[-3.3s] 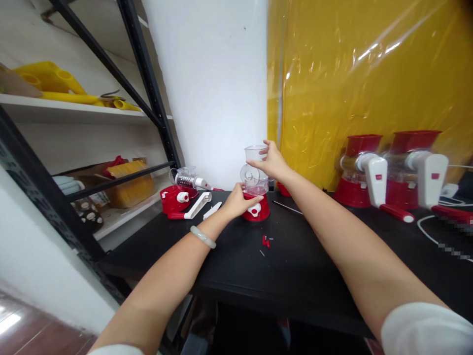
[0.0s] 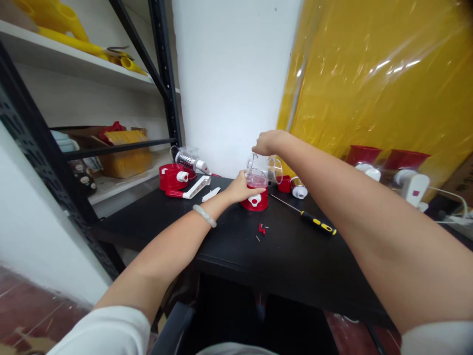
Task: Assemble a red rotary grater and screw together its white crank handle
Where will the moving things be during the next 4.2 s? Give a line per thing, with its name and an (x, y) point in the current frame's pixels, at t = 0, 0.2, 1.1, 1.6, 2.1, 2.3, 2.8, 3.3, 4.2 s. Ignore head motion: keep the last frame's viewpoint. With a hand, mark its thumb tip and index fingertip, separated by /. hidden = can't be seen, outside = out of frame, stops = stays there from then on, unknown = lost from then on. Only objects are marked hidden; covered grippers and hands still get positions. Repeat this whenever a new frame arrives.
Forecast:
red food pusher: (285, 183) (285, 183) (285, 183) (284, 181) (290, 111) (274, 120) (265, 147) (266, 152) (266, 152)
right hand: (253, 151)/(258, 147) (254, 149)/(258, 144) (251, 129)/(261, 138) (284, 186)/(284, 182) (288, 122)/(298, 125) (275, 128)/(287, 127) (267, 144)/(273, 143) (283, 145)/(280, 144) (303, 181)/(307, 186)

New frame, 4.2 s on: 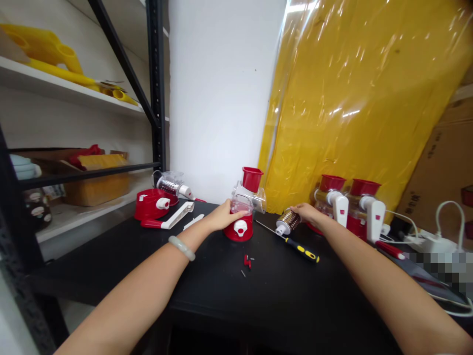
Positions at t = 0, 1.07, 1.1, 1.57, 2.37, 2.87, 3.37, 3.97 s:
metal grating drum: (288, 221) (258, 202) (258, 202) (256, 201) (248, 198) stops
white crank handle with red grip: (177, 215) (177, 215) (177, 215) (177, 215) (177, 215) hidden hidden (187, 209)
left hand: (246, 213)/(241, 202) (246, 213)/(240, 201) (246, 213)/(241, 201) (247, 213)/(242, 203) (247, 213)/(246, 201) (211, 219)/(204, 208) unknown
right hand: (288, 208)/(291, 213) (269, 191)/(267, 195) (269, 191)/(266, 195) (265, 188)/(263, 192) (254, 209)/(254, 200) (261, 203)/(258, 198) (260, 203)/(261, 200) (262, 203)/(263, 200)

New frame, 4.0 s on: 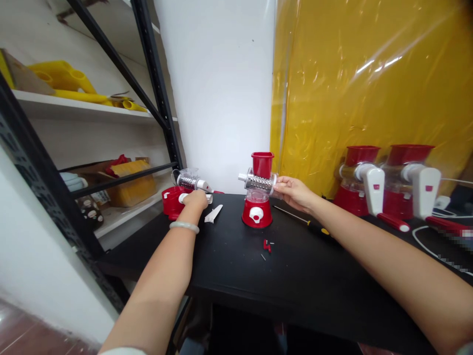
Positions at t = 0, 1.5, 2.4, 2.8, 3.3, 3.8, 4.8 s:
clear plastic grater housing: (259, 183) (259, 183) (297, 165) (313, 172) stops
red grater base with white knob: (256, 214) (256, 214) (294, 192) (307, 196) stops
red food pusher: (262, 165) (262, 166) (300, 149) (317, 157) stops
metal grating drum: (259, 183) (259, 183) (297, 165) (313, 172) stops
white crank handle with red grip: (205, 200) (219, 185) (220, 187) (221, 187) (222, 187) (220, 187) (231, 175)
left hand: (205, 203)/(203, 200) (221, 190)/(218, 185) (221, 192)/(219, 186) (221, 192)/(219, 187) (221, 192)/(219, 187) (221, 191)/(218, 187) (238, 179)/(234, 178)
right hand: (273, 187)/(276, 184) (265, 197)/(269, 170) (300, 176)/(311, 158) (316, 181)/(327, 166) (318, 180)/(325, 160) (323, 169)/(336, 150) (217, 219)/(208, 217)

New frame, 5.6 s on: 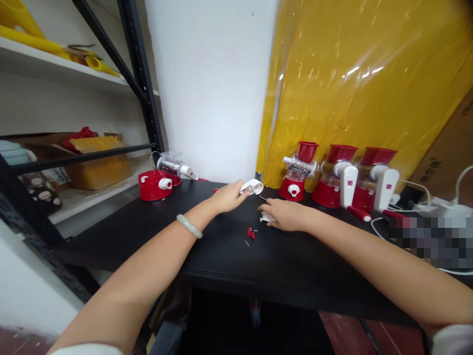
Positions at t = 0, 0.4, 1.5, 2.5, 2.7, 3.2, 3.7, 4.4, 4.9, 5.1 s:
white crank handle with red grip: (248, 188) (244, 187) (238, 179) (246, 186) (247, 186) (248, 187) (248, 189) (249, 194) (242, 186) (239, 182)
white tapered handle cover: (268, 218) (270, 218) (280, 220) stops
small red latch: (251, 233) (246, 234) (252, 185) (251, 184) (251, 185) (252, 189) (254, 188) (249, 183) (246, 179) (242, 176)
left hand: (250, 194)/(243, 193) (248, 197)/(241, 190) (237, 169)/(246, 178) (250, 176)/(252, 191) (250, 177)/(251, 191) (255, 181)/(252, 192) (255, 183)/(254, 193) (254, 184)/(257, 195) (247, 183)/(245, 178) (243, 179)/(238, 173)
right hand: (269, 224)/(260, 212) (249, 235)/(248, 235) (253, 180)/(257, 182) (252, 186)/(255, 186) (250, 190)/(254, 188) (249, 194)/(253, 190) (251, 191)/(260, 184) (251, 194)/(255, 175) (259, 189)/(255, 175) (248, 221)/(239, 222)

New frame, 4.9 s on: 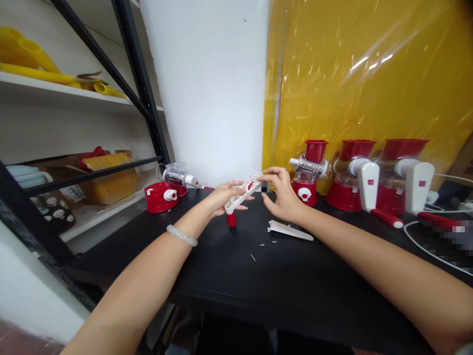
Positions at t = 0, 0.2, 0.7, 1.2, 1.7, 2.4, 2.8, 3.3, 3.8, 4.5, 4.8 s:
white crank handle with red grip: (245, 193) (242, 188) (242, 190) (244, 193) (247, 192) (252, 187) (254, 188) (257, 193) (256, 197) (249, 194) (253, 197)
white tapered handle cover: (290, 231) (290, 231) (290, 231) (290, 231) (290, 231) (290, 231) (290, 231) (290, 231) (290, 231) (271, 228) (274, 227)
small red latch: (250, 185) (246, 182) (247, 183) (249, 187) (249, 187) (261, 184) (262, 185) (263, 187) (262, 191) (254, 189) (258, 193)
thin metal pin: (253, 257) (253, 257) (253, 257) (253, 257) (254, 227) (255, 194) hidden hidden hidden hidden hidden
left hand: (250, 190)/(248, 184) (245, 186)/(241, 179) (247, 188)/(242, 180) (248, 191)/(244, 182) (248, 192)/(244, 181) (254, 197)/(250, 176) (255, 199)/(253, 177) (261, 202)/(251, 174) (261, 204)/(252, 177) (253, 195)/(252, 183) (256, 200)/(257, 186)
right hand: (263, 195)/(257, 180) (252, 232)/(242, 234) (241, 282)/(230, 269) (231, 287)/(225, 273) (230, 252)/(236, 253) (254, 194)/(263, 196) (252, 195)/(263, 197) (262, 190)/(277, 170) (260, 195)/(265, 177) (276, 235)/(269, 236) (281, 233)/(268, 227)

